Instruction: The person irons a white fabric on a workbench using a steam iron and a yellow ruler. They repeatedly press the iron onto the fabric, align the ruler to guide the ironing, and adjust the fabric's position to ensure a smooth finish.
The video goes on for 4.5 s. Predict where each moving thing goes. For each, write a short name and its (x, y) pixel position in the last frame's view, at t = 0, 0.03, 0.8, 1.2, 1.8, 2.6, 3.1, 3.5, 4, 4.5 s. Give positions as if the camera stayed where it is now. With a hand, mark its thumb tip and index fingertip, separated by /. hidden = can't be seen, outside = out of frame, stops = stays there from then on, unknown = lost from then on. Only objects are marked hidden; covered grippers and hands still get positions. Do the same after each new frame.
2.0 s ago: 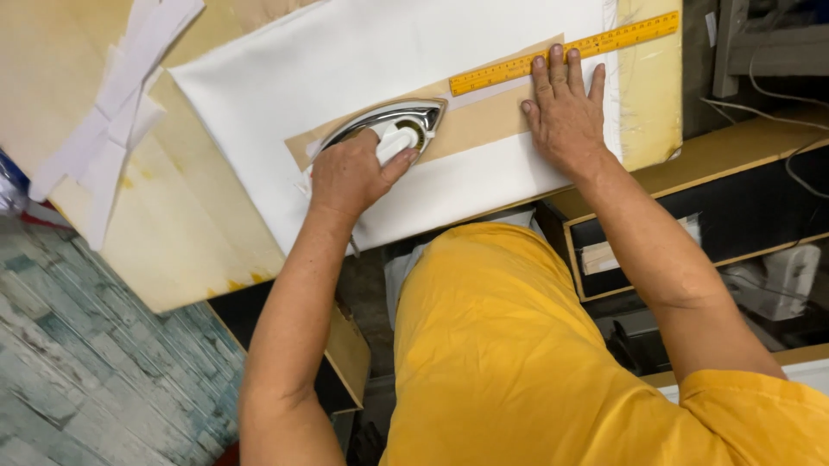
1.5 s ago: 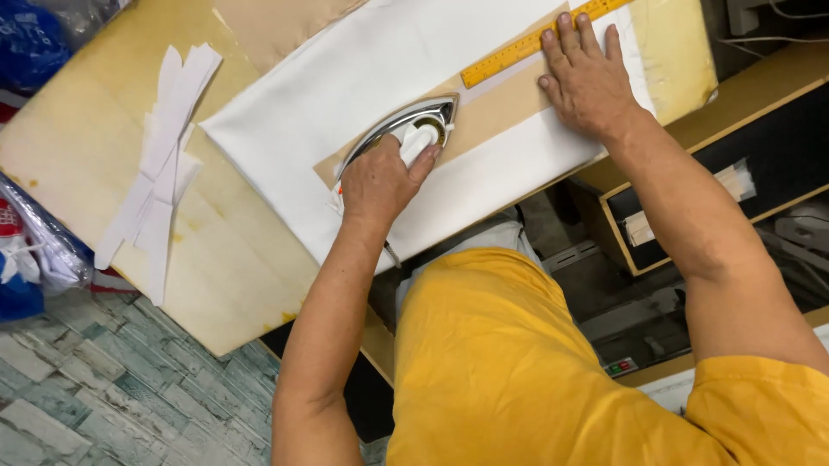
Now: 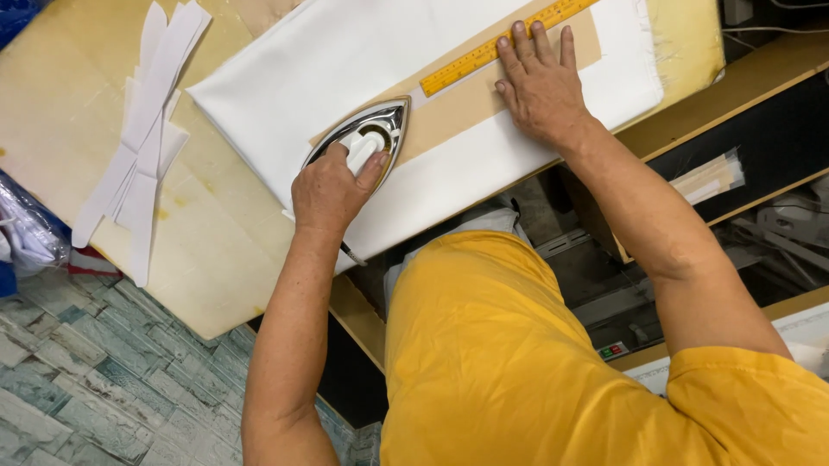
chrome iron with white handle: (360, 148) (360, 148) (361, 147) (361, 147) (357, 149) (346, 154) (344, 155) (336, 162) stops
yellow ruler: (521, 38) (520, 38) (522, 34) (534, 44) (532, 43) (530, 44) (523, 45) (503, 47) (503, 47) (501, 62)
left hand: (383, 158)/(344, 172) (383, 158)/(344, 173) (381, 157)/(344, 171) (380, 157)/(343, 169) (377, 162)/(339, 174) (367, 166)/(330, 179) (367, 164)/(331, 177) (357, 173)/(322, 185) stops
right hand: (497, 82)/(501, 37) (496, 83)/(500, 38) (498, 80)/(500, 34) (503, 93)/(506, 48) (501, 97)/(504, 53) (499, 98)/(503, 52) (490, 95)/(496, 50) (472, 97)/(478, 53) (474, 98)/(477, 53) (472, 115)/(475, 70)

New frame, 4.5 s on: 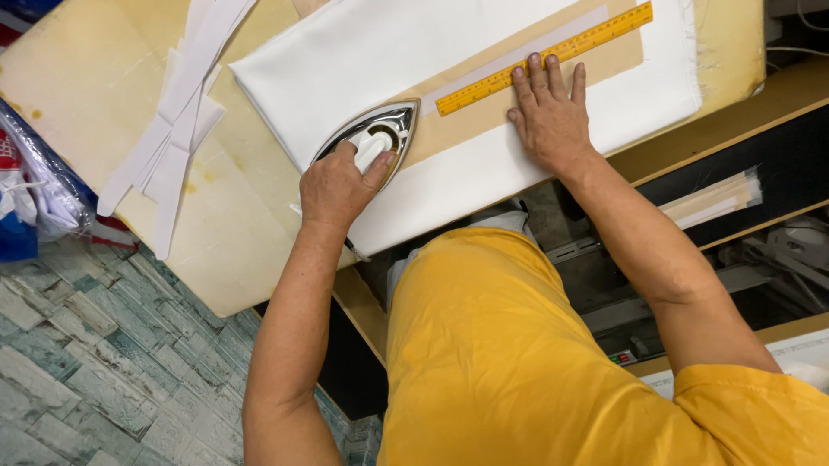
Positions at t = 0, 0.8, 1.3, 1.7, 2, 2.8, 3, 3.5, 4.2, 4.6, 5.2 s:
chrome iron with white handle: (369, 146) (363, 153) (350, 160) (344, 161) (345, 161) (338, 164) (331, 169) (328, 170) (321, 179) (316, 180) (289, 206)
yellow ruler: (544, 60) (546, 59) (522, 53) (521, 54) (522, 56) (503, 84) (503, 84) (502, 81) (484, 72) (483, 70) (448, 92)
left hand: (389, 158)/(351, 167) (384, 163)/(347, 171) (375, 171)/(340, 181) (371, 171)/(337, 182) (366, 170)/(334, 183) (361, 170)/(332, 182) (355, 174)/(327, 188) (351, 178)/(323, 191) (348, 185)/(319, 197) (343, 188)/(313, 199) (305, 214)/(284, 227)
right hand: (510, 110)/(517, 66) (514, 103)/(520, 60) (491, 99)/(496, 57) (490, 101)/(496, 57) (490, 102)/(497, 59) (474, 129)/(480, 88) (474, 127)/(480, 87) (475, 128)/(480, 86) (458, 113)/(463, 71) (458, 113)/(463, 72) (422, 136)/(429, 94)

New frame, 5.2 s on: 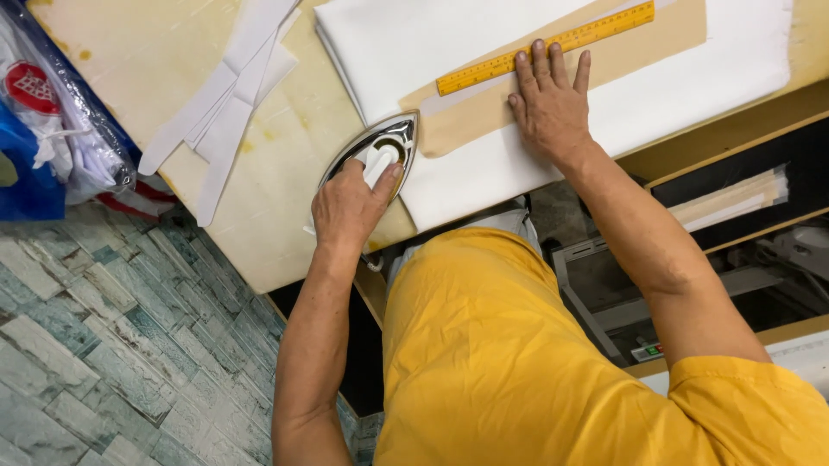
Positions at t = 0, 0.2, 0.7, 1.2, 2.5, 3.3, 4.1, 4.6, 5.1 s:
chrome iron with white handle: (374, 160) (354, 177) (327, 205) (385, 200) (481, 121) (508, 98) (512, 86) (460, 135) (451, 160)
yellow ruler: (545, 48) (531, 53) (509, 63) (511, 64) (634, 15) (683, 0) (686, 0) (604, 30) (606, 31)
left hand: (396, 167)/(362, 185) (374, 185)/(343, 203) (345, 215)/(317, 233) (384, 211)/(356, 231) (484, 149)/(440, 163) (519, 119)/(468, 129) (525, 113)/(471, 123) (472, 159)/(428, 177) (472, 182)/(431, 193)
right hand: (511, 95)/(520, 51) (497, 102)/(504, 58) (482, 109)/(481, 67) (585, 51)/(588, 17) (606, 60)/(613, 18) (638, 49)/(648, 1) (637, 50)/(642, 2) (554, 86)/(566, 39) (562, 84)/(568, 39)

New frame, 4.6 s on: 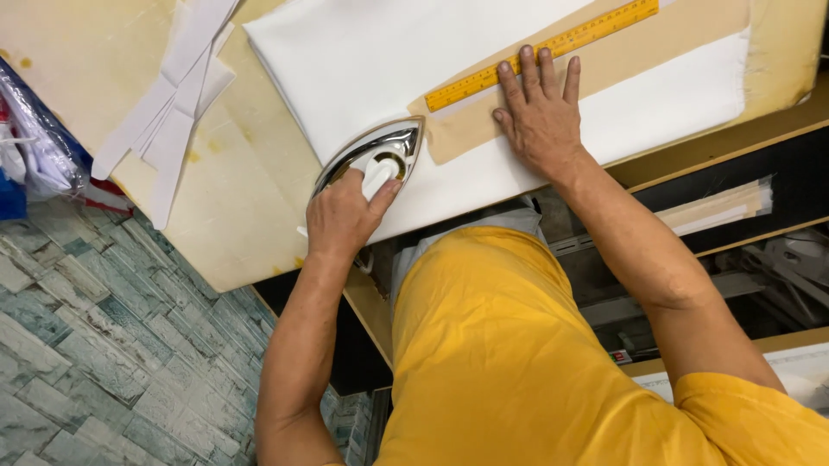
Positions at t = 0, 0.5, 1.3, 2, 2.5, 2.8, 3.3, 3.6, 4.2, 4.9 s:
chrome iron with white handle: (372, 167) (363, 190) (355, 210) (236, 218) (231, 231) (238, 239) stops
yellow ruler: (541, 53) (540, 58) (534, 65) (510, 67) (509, 74) (514, 73) (515, 72) (515, 73) (532, 87) (779, 11)
left hand: (395, 184)/(357, 198) (395, 208)/(359, 215) (368, 220)/(342, 236) (242, 256)/(227, 256) (245, 251)/(244, 245) (258, 257)/(262, 249) (443, 186)/(433, 163) (456, 179)/(442, 150) (454, 181)/(441, 150) (457, 150)/(426, 152)
right hand: (493, 107)/(502, 61) (499, 106)/(503, 62) (488, 117)/(492, 67) (474, 123)/(477, 75) (475, 126)/(477, 77) (479, 123)/(479, 79) (478, 124)/(476, 79) (478, 126)/(475, 81) (515, 116)/(497, 90) (760, 42)/(755, 34)

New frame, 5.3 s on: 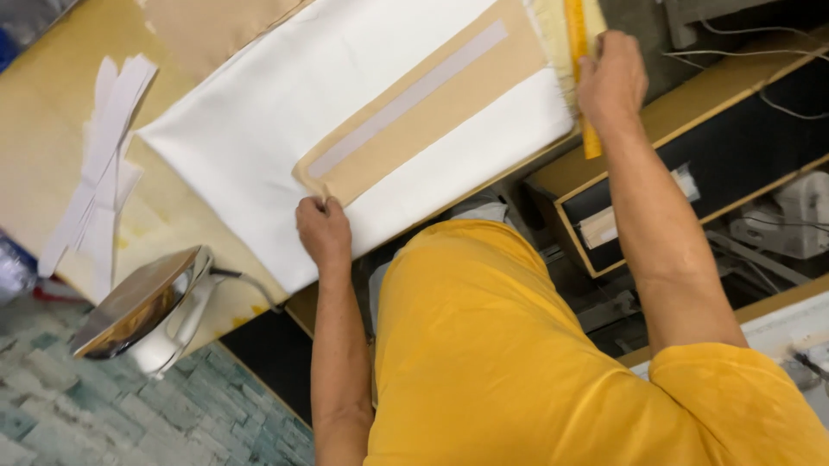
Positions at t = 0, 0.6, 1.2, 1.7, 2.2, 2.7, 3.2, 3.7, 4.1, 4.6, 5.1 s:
chrome iron with white handle: (150, 311) (150, 311) (150, 311) (150, 311) (150, 311) (150, 311) (150, 311) (150, 311) (146, 270) (250, 197) (260, 192)
yellow ruler: (583, 65) (553, 159) stops
beige fabric piece with white strip: (417, 106) (417, 111) (414, 112) (415, 114) (413, 117) (413, 119) (417, 117) (422, 123) (413, 135) (400, 146) (398, 147)
left hand: (328, 203)/(324, 208) (304, 212)/(282, 196) (301, 186)/(291, 177) (292, 181)/(293, 177) (276, 187)/(290, 191) (284, 196)/(293, 184) (307, 205)/(297, 191) (232, 318)/(216, 319) (156, 301)/(145, 312) (250, 207)/(216, 223) (269, 202)/(230, 214)
right hand: (581, 58)/(592, 47) (369, 147)/(350, 123) (334, 155)/(331, 147) (338, 153)/(334, 157) (332, 160)/(330, 164) (336, 177)/(317, 168) (335, 205)/(316, 176) (336, 207)/(318, 178) stops

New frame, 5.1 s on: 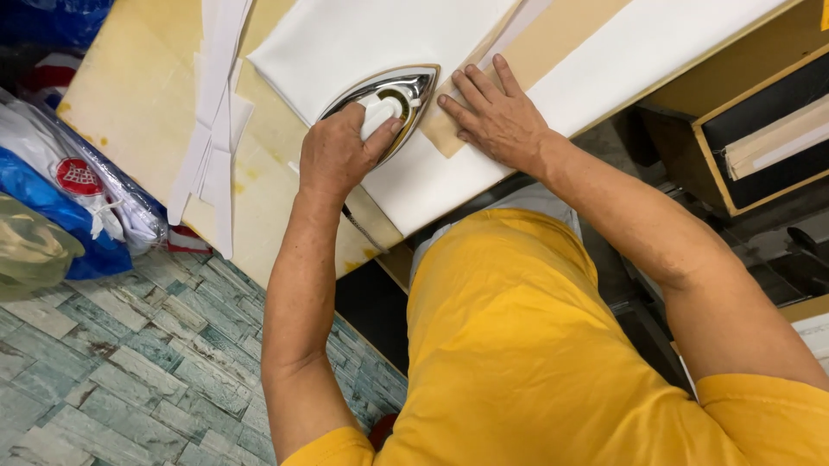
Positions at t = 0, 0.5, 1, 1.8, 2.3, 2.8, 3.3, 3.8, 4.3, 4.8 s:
chrome iron with white handle: (381, 114) (386, 114) (384, 112) (393, 100) (404, 96) (404, 98) (412, 92) (419, 88) (427, 82) (426, 82)
beige fabric piece with white strip: (534, 47) (536, 47) (539, 36) (540, 35) (548, 28) (560, 18) (554, 23) (562, 17) outside outside
left hand: (396, 123)/(353, 140) (403, 125)/(357, 139) (402, 126)/(358, 137) (413, 113)/(370, 128) (425, 111)/(381, 122) (427, 112)/(382, 124) (434, 103)/(389, 119) (440, 99)/(393, 118) (443, 94)/(399, 111) (444, 94)/(400, 111)
right hand: (460, 135)/(439, 97) (462, 119)/(453, 86) (479, 53)/(467, 53) (483, 61)/(474, 56) (479, 59)/(472, 55) (504, 33)/(497, 42) (511, 33)/(500, 37) (510, 35)/(499, 35) (517, 21)/(505, 19) (528, 14)/(513, 23)

